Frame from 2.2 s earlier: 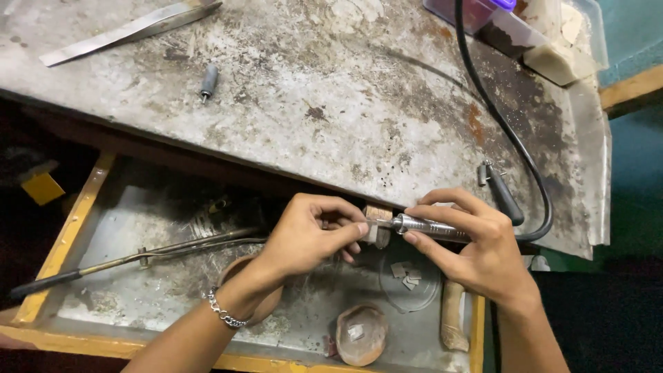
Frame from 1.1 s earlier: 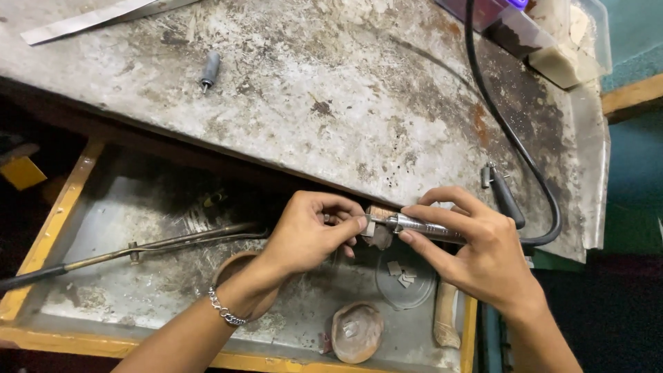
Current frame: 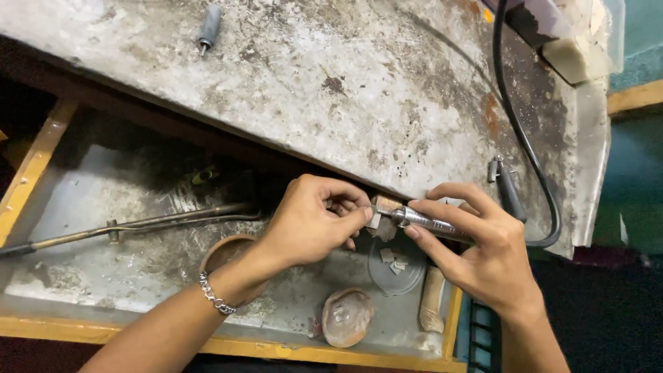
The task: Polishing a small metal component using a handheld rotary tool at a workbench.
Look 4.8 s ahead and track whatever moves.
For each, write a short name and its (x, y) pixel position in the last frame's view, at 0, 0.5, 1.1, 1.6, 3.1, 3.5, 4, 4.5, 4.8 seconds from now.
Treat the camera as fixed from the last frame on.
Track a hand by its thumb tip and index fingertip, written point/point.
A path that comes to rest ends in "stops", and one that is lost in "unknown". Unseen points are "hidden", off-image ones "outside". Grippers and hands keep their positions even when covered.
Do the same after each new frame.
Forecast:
silver rotary tool handpiece: (435, 225) (436, 226) (442, 235) (452, 228) (454, 233) stops
small square metal piece: (373, 219) (373, 218) (377, 226) (392, 216) (386, 215) (390, 216) (383, 216) stops
left hand: (372, 209)/(373, 217) (372, 210)/(373, 217) (376, 219)/(378, 225) (385, 210)/(389, 216) (383, 206)/(385, 212) stops
right hand: (412, 230)/(413, 208) (409, 234)/(413, 210) (421, 241)/(423, 217) (430, 232)/(435, 210) (429, 237)/(439, 215) stops

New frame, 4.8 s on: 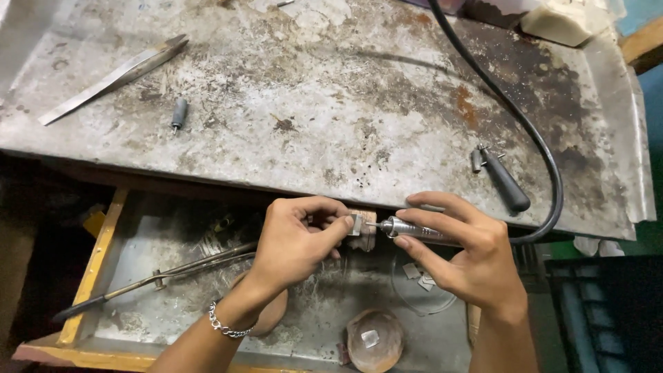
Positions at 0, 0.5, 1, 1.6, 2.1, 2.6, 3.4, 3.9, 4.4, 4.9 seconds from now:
silver rotary tool handpiece: (425, 231) (419, 229) (417, 229) (415, 229) (415, 231) (413, 234) stops
right hand: (400, 239)/(401, 217) (394, 239)/(397, 215) (390, 237)/(394, 214) (390, 238)/(392, 215) (388, 238)/(392, 217) (387, 243)/(389, 218) (387, 241)/(389, 216) (387, 241)/(388, 217) (384, 245)/(386, 220) (384, 246)/(387, 221)

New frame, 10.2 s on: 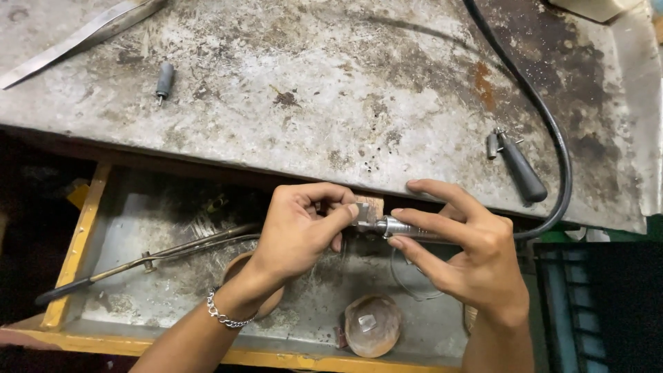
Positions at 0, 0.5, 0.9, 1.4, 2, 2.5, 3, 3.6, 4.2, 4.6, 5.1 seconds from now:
silver rotary tool handpiece: (421, 229) (422, 226) (436, 223) (428, 228) (424, 227) (424, 224) (422, 228) (425, 224) stops
right hand: (393, 239)/(396, 213) (392, 236)/(398, 209) (411, 229)/(419, 205) (400, 236)/(404, 209) (396, 234)/(400, 210) (396, 232)/(401, 206) (394, 237)/(398, 211) (397, 230)/(401, 206) stops

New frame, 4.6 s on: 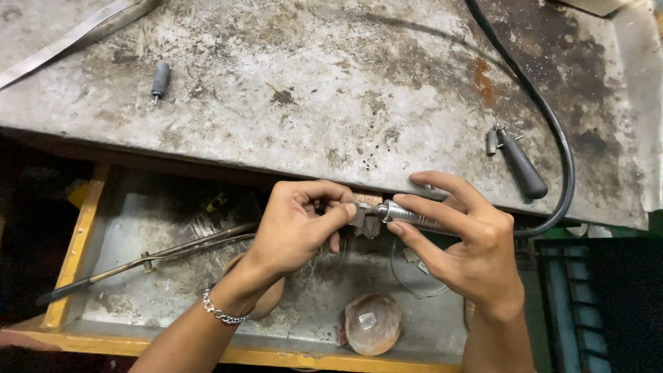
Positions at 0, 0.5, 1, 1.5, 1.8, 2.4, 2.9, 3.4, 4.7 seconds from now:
right hand: (393, 223)/(399, 200) (392, 225)/(398, 200) (392, 227)/(397, 202) (392, 225)/(399, 200) (400, 222)/(408, 199) (406, 219)/(412, 197) (399, 225)/(404, 201) (393, 232)/(396, 203) (392, 229)/(396, 204)

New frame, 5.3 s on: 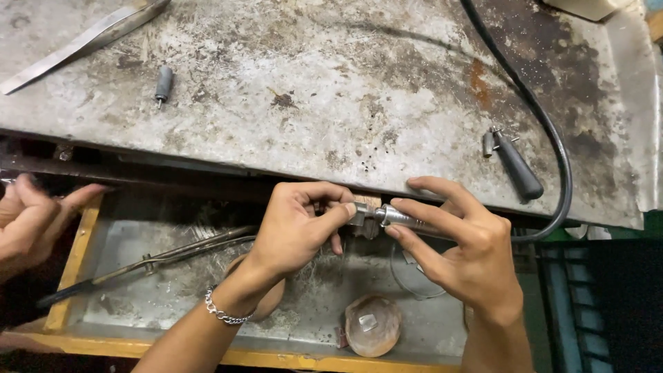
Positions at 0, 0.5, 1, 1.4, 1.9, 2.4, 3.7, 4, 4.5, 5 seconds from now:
right hand: (390, 230)/(396, 205) (390, 236)/(392, 210) (391, 233)/(394, 207) (390, 234)/(394, 208) (390, 238)/(394, 210) (394, 235)/(398, 207) (407, 226)/(414, 202) (399, 235)/(402, 209) (393, 236)/(396, 210) (394, 230)/(398, 206)

